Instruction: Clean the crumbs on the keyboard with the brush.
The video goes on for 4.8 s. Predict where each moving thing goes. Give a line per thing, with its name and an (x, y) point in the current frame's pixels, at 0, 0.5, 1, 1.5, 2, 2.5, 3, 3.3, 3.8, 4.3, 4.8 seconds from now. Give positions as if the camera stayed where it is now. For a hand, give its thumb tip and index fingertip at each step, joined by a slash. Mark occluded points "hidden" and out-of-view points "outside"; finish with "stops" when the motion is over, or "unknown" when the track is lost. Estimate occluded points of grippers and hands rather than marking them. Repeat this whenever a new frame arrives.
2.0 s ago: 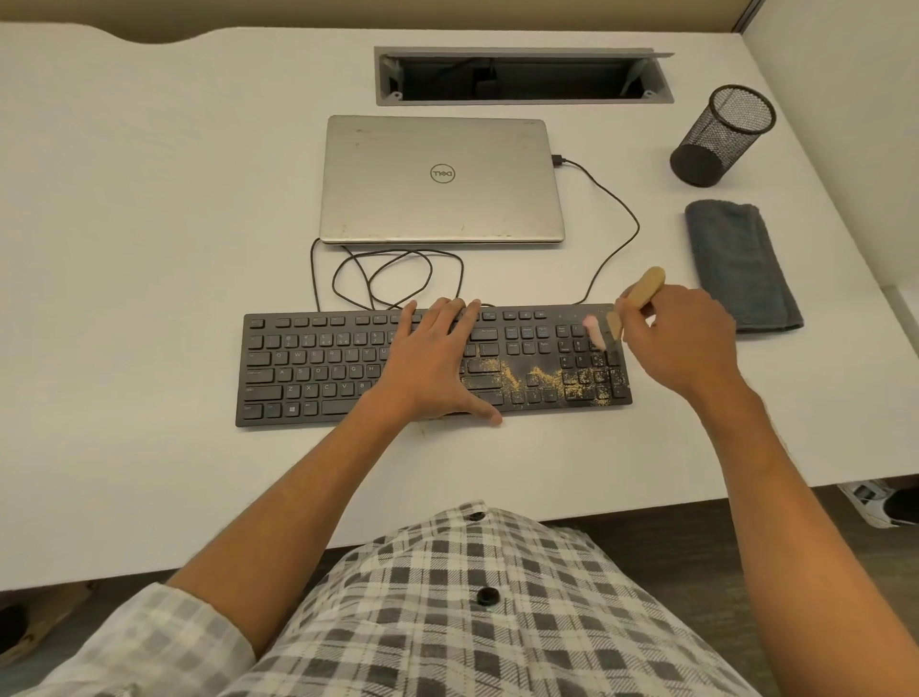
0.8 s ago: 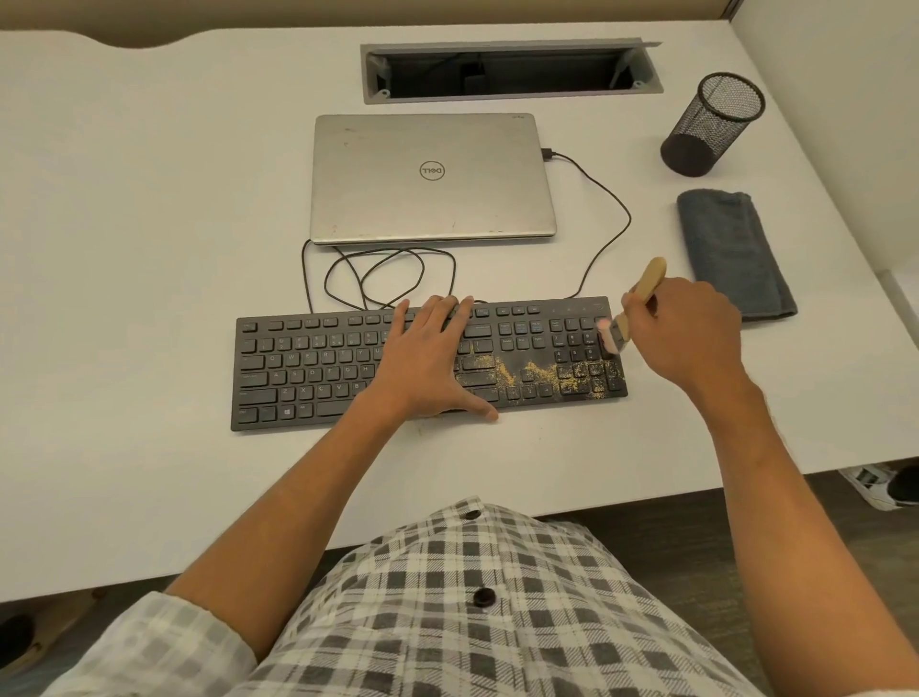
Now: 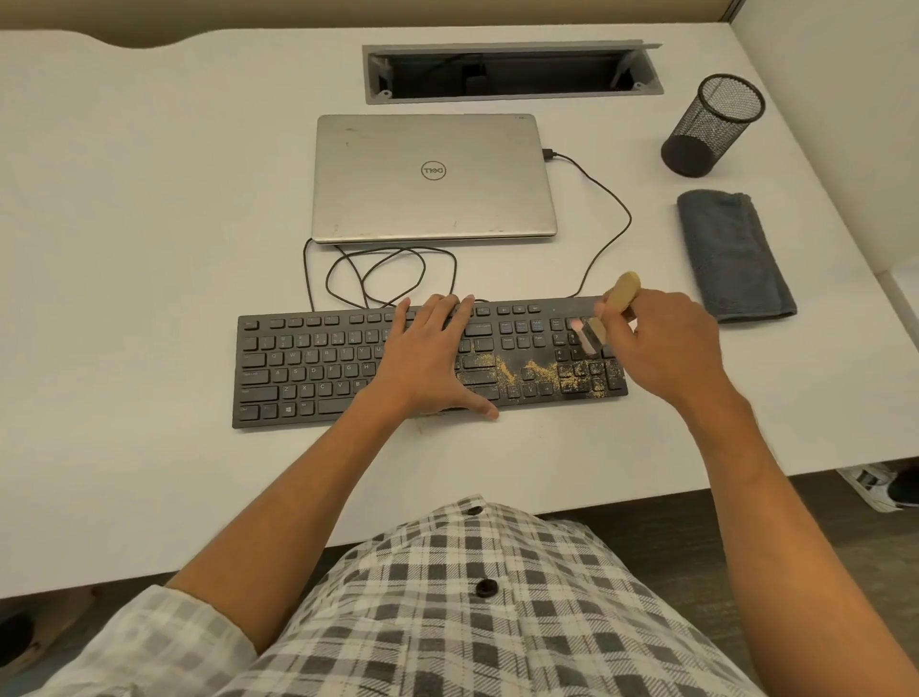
wooden-handled paintbrush: (605, 316) (596, 301) (474, 331) (460, 317) (463, 312) (489, 322) (479, 308) (467, 312) (460, 311) (458, 320) (453, 328)
left hand: (501, 409)/(469, 291) (493, 411)/(456, 292) (416, 420)/(377, 297) (401, 419)/(365, 299) stops
right hand: (607, 296)/(607, 312) (597, 289)/(590, 302) (465, 322)/(457, 329) (451, 307)/(472, 322) (448, 303)/(475, 314) (479, 295)/(507, 323) (466, 290)/(497, 319) (452, 299)/(490, 332) (446, 297)/(475, 315) (444, 310)/(466, 326) (442, 315)/(473, 337)

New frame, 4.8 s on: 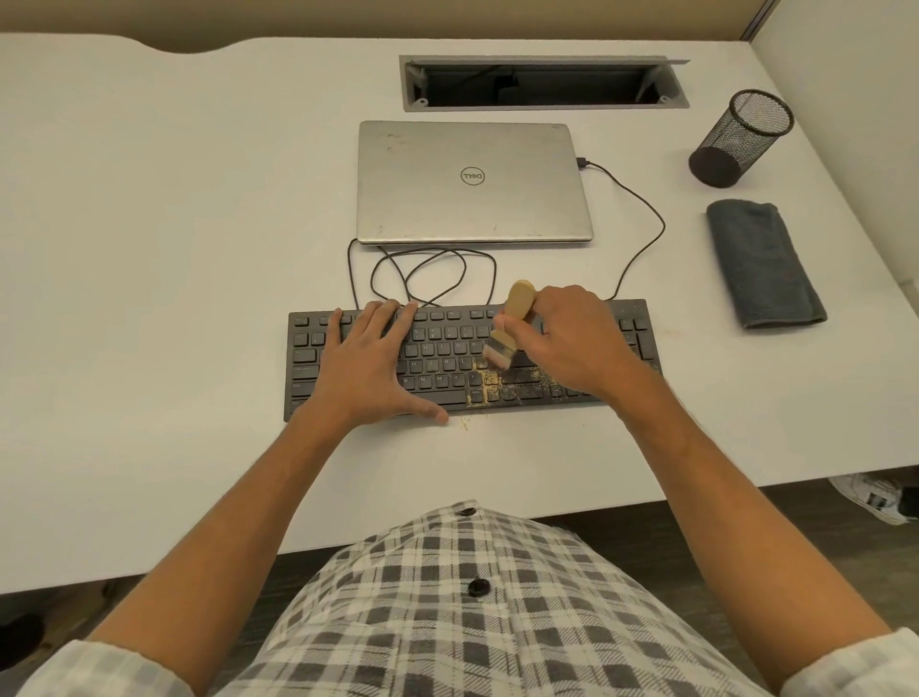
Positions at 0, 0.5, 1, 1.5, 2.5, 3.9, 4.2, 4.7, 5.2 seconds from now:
wooden-handled paintbrush: (507, 326) (489, 328) (476, 322) (470, 333) (439, 340) (442, 323) (476, 350) (462, 354) (491, 374)
right hand: (499, 313)/(525, 336) (475, 317)/(510, 336) (462, 316)/(498, 338) (455, 325)/(488, 338) (420, 332)/(459, 343) (422, 314)/(466, 328) (456, 336)/(499, 350) (450, 347)/(496, 367) (472, 361)/(503, 382)

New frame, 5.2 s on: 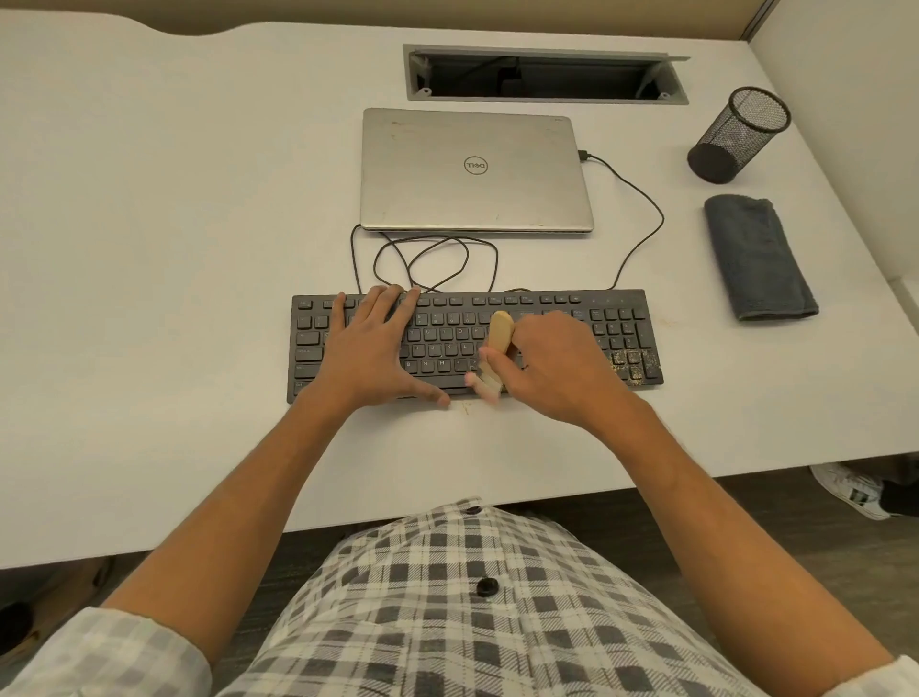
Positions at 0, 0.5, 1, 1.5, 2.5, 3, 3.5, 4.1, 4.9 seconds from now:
wooden-handled paintbrush: (494, 356) (494, 366) (474, 357) (475, 357) (507, 343) (505, 323) (488, 316) (493, 343) (500, 344)
right hand: (475, 343)/(505, 365) (474, 347)/(520, 371) (454, 343)/(498, 354) (466, 345)/(488, 360) (499, 320)/(525, 360) (489, 302)/(531, 329) (471, 302)/(512, 325) (474, 317)/(513, 337) (486, 324)/(509, 345)

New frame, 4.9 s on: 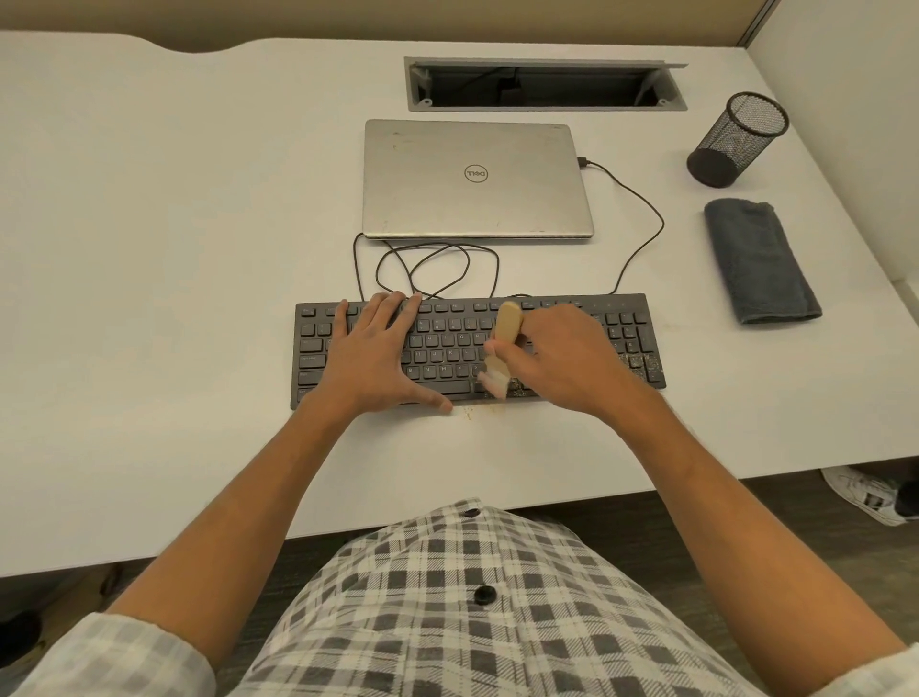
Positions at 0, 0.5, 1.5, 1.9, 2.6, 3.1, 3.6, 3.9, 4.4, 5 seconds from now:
wooden-handled paintbrush: (501, 349) (487, 343) (510, 370) (592, 357) (534, 353) (411, 341) (536, 328) (608, 311) (600, 298) (579, 310)
left hand: (459, 404)/(417, 289) (455, 401)/(417, 289) (457, 402)/(416, 291) (458, 400)/(418, 288) (377, 405)/(292, 338) (368, 404)/(284, 346) (368, 404)/(285, 344) (401, 402)/(324, 327) (496, 392)/(440, 324) (497, 391)/(440, 322)
right hand: (486, 330)/(510, 351) (470, 323)/(510, 341) (503, 353)/(513, 380) (597, 340)/(584, 348) (534, 341)/(520, 350) (400, 334)/(421, 358) (539, 307)/(539, 333) (602, 317)/(600, 304) (604, 283)/(594, 289) (579, 299)/(583, 318)

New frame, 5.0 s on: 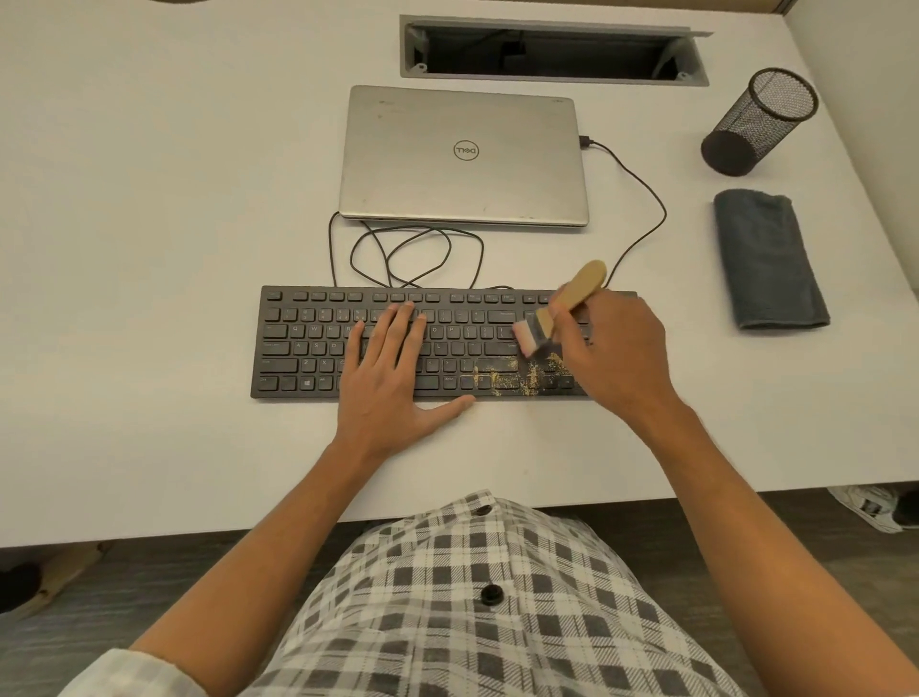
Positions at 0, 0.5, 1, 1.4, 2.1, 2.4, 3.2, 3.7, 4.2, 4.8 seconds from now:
wooden-handled paintbrush: (556, 310) (517, 318) (511, 325) (497, 322) (490, 300) (482, 302) (479, 331) (474, 341) (471, 336) (454, 342)
right hand: (555, 299)/(561, 318) (511, 314)/(531, 329) (501, 307)/(526, 318) (490, 313)/(518, 324) (484, 294)/(504, 303) (475, 304)/(492, 305) (466, 320)/(488, 326) (464, 334)/(490, 339) (462, 330)/(486, 336) (451, 339)/(474, 344)

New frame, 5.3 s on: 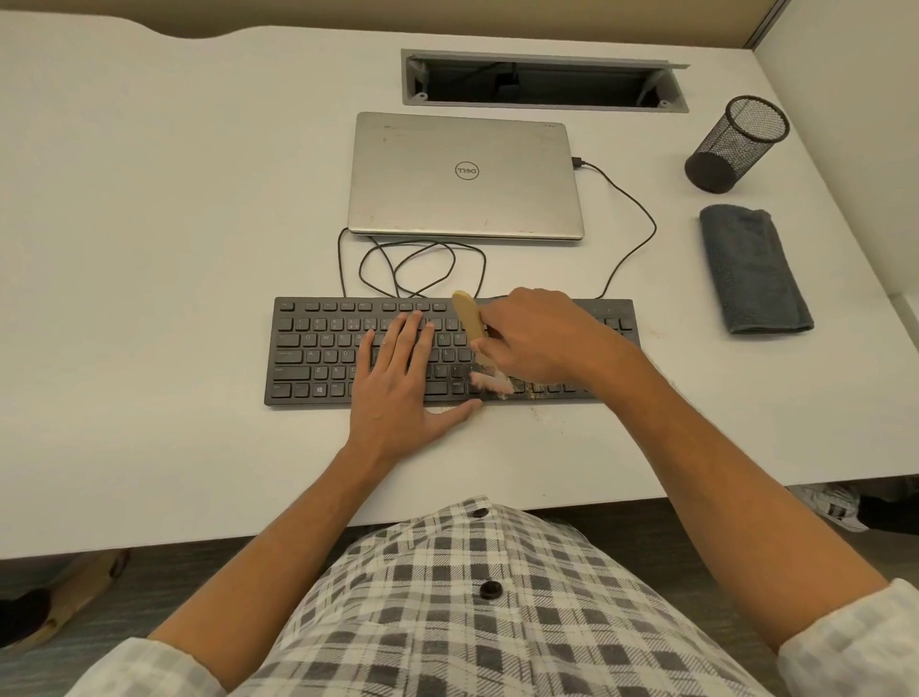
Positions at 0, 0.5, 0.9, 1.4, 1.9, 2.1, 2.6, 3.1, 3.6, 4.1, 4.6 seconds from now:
wooden-handled paintbrush: (478, 342) (466, 351) (459, 359) (444, 339) (433, 339) (462, 343) (461, 331) (487, 355) (473, 349) (478, 355) (471, 359)
left hand: (474, 392)/(421, 321) (473, 392)/(421, 320) (471, 392)/(421, 322) (474, 393)/(422, 325) (473, 392)/(423, 329) (474, 392)/(420, 322) (474, 393)/(420, 321) (475, 393)/(422, 321) (474, 392)/(421, 323) (473, 396)/(422, 322) (422, 366)/(420, 328)
right hand: (469, 334)/(493, 339) (458, 350)/(481, 356) (445, 346)/(466, 354) (435, 331)/(451, 334) (427, 332)/(443, 333) (448, 330)/(466, 331) (458, 325)/(478, 331) (476, 341)/(500, 350) (461, 342)/(483, 349) (465, 345)/(489, 352) (459, 352)/(481, 360)

